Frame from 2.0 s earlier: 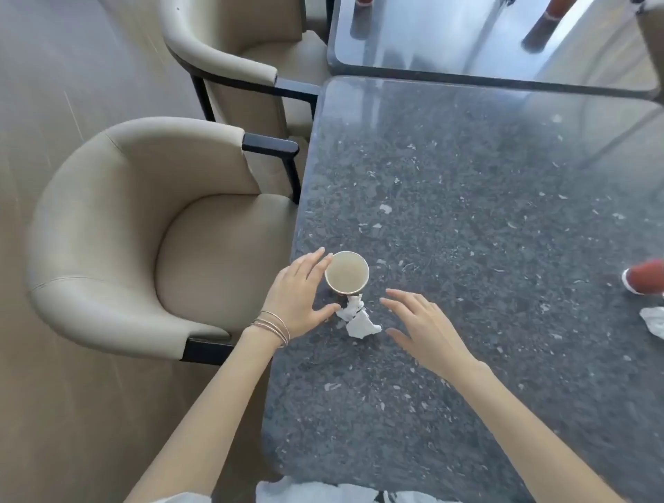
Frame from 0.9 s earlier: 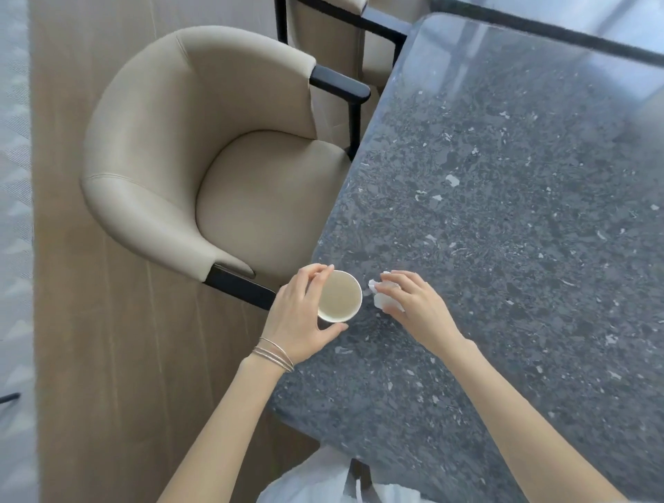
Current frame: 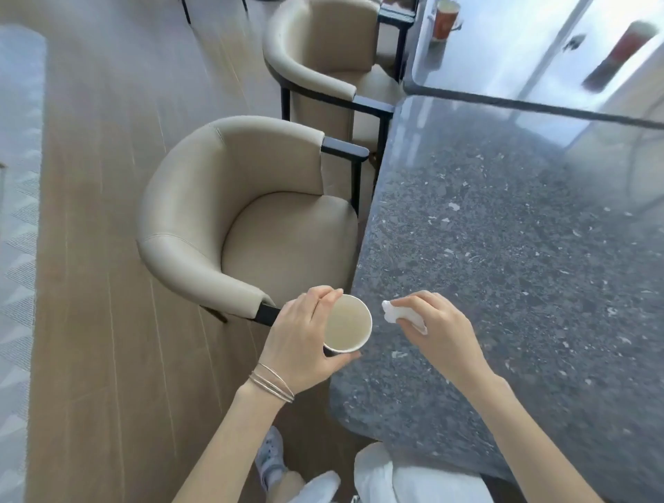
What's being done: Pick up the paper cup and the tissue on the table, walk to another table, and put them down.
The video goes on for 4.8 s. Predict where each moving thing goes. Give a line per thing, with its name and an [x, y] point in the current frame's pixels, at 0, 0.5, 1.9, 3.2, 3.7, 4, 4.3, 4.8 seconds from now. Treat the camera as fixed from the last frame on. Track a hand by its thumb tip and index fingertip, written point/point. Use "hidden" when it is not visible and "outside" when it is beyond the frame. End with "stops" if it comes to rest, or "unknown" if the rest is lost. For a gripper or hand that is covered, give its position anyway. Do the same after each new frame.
red paper cup: [347, 324] [151, 341] [56, 94] outside outside outside outside outside
crumpled white tissue: [404, 315] [236, 346] [104, 103] outside outside outside outside outside
left hand: [359, 353]/[340, 292] [159, 370]/[165, 300] [60, 114]/[72, 78] outside outside outside outside outside
right hand: [403, 322]/[396, 309] [237, 351]/[232, 335] [110, 111]/[105, 99] [209, 2]/outside outside outside outside outside

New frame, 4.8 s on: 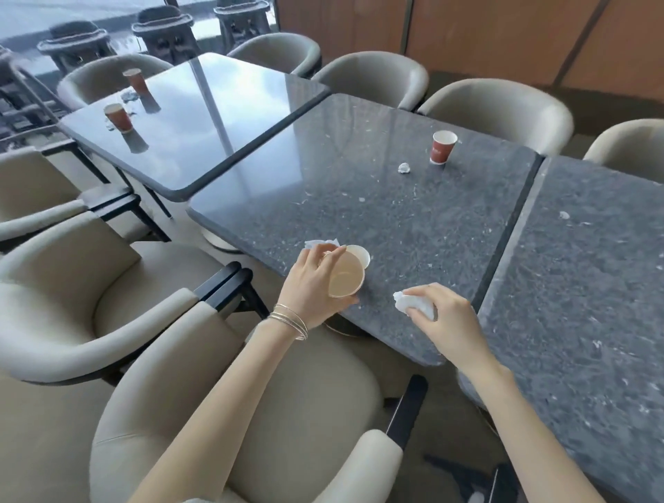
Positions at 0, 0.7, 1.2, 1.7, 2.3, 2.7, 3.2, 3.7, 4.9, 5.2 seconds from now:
red paper cup: [345, 275] [355, 253] [357, 265] [344, 272] [277, 232] [272, 231] [273, 237] [278, 247] [141, 427] outside
crumpled white tissue: [414, 304] [399, 272] [397, 285] [388, 296] [323, 248] [318, 256] hidden hidden hidden hidden
red paper cup: [359, 256] [359, 256] [359, 256] [317, 252] [271, 247] [266, 245] hidden hidden hidden hidden
flat wrinkled white tissue: [321, 244] [321, 244] [321, 244] [321, 244] [321, 244] [321, 244] [313, 259] [316, 268] [221, 457] outside
left hand: [357, 296]/[341, 249] [366, 270]/[354, 236] [366, 289]/[355, 246] [346, 287]/[340, 254] [281, 246]/[271, 214] [276, 247]/[265, 211] [276, 250]/[272, 218] [281, 261]/[278, 231] [151, 468]/[148, 384] outside
right hand: [409, 310]/[404, 297] [394, 275]/[393, 267] [394, 288]/[391, 280] [387, 299]/[385, 289] [319, 250]/[317, 243] [307, 265]/[318, 247] [315, 267]/[316, 251] [320, 274]/[320, 259] [226, 462]/[227, 439] outside

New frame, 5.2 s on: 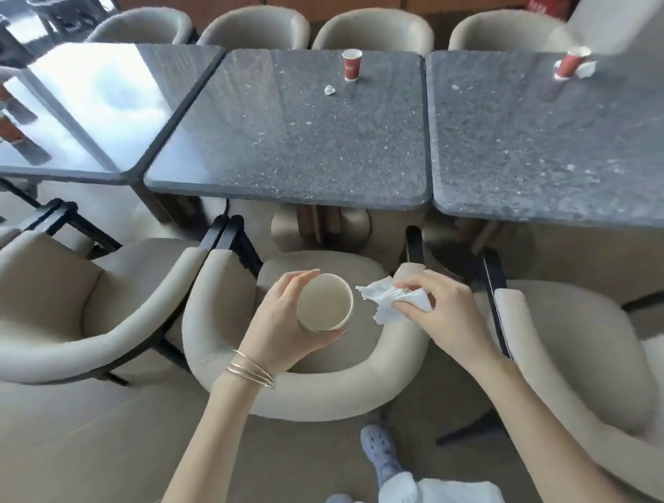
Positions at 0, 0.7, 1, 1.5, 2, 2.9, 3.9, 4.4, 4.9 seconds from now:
red paper cup: [325, 303] outside outside outside outside outside outside outside outside
flat wrinkled white tissue: [392, 300] outside outside outside outside outside outside outside outside
left hand: [345, 331]/[321, 271] outside/[530, 477] outside outside outside outside outside outside outside
right hand: [396, 305]/[396, 288] outside outside outside outside outside outside outside outside

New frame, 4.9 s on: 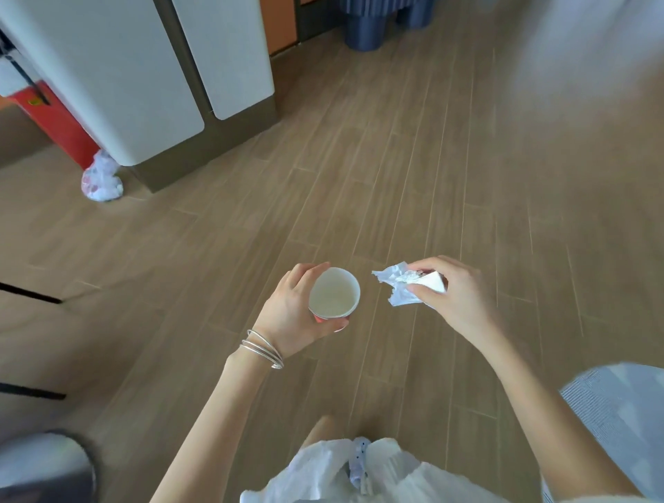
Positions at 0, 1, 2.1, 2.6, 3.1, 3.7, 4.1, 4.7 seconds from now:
red paper cup: [334, 294] [335, 90] outside outside outside outside outside outside
flat wrinkled white tissue: [408, 283] [369, 86] outside outside outside outside outside outside
left hand: [349, 322]/[328, 263] [341, 101]/[334, 77] outside outside outside outside outside outside
right hand: [413, 288]/[408, 272] [370, 97]/[370, 86] outside outside outside outside outside outside

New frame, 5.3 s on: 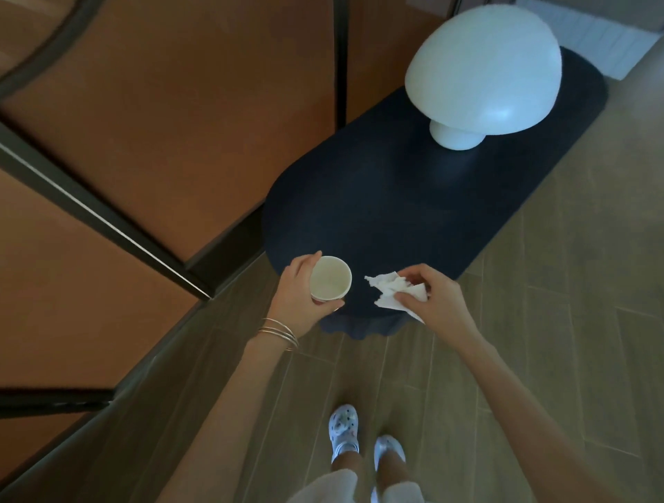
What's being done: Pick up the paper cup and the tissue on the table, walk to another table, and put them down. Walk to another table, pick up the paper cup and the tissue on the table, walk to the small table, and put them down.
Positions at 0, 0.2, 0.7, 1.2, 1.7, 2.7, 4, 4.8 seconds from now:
red paper cup: [330, 279] [326, 259] [328, 248] [328, 250] [328, 250] hidden hidden hidden
flat wrinkled white tissue: [396, 292] [379, 270] [369, 270] [364, 271] [364, 271] hidden hidden hidden
left hand: [344, 301]/[319, 252] [339, 276]/[317, 239] [338, 261]/[320, 232] [319, 251]/[301, 219] [317, 335]/[283, 304] unknown
right hand: [398, 297]/[398, 280] [381, 274]/[382, 262] [370, 270]/[372, 259] [382, 255]/[383, 232] [363, 310]/[350, 270] unknown

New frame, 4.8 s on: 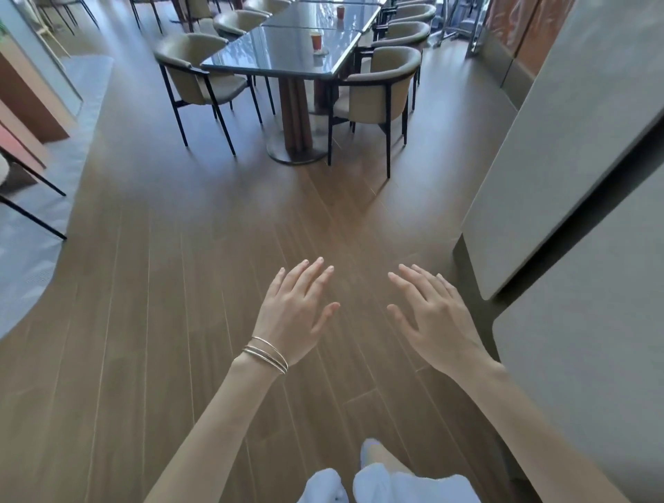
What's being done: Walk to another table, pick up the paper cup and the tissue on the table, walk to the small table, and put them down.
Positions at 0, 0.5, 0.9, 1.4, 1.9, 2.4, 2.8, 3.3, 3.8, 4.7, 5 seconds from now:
left hand: [333, 301]/[328, 266] [327, 173]/[323, 153] [325, 125]/[322, 110] [312, 70]/[311, 58] [316, 61]/[314, 53] [327, 37]/[324, 32] [320, 34]/[319, 29] [316, 29]/[314, 24] [318, 26]/[312, 22] [320, 36]/[313, 31] [322, 38]/[316, 32]
right hand: [393, 306]/[394, 276] [365, 176]/[364, 161] [358, 122]/[357, 108] [339, 70]/[340, 60] [340, 62]/[341, 55] [347, 34]/[347, 28] [340, 31]/[340, 26] [332, 24]/[333, 21] [326, 31]/[325, 28] [330, 52]/[327, 49] [325, 54]/[327, 53]

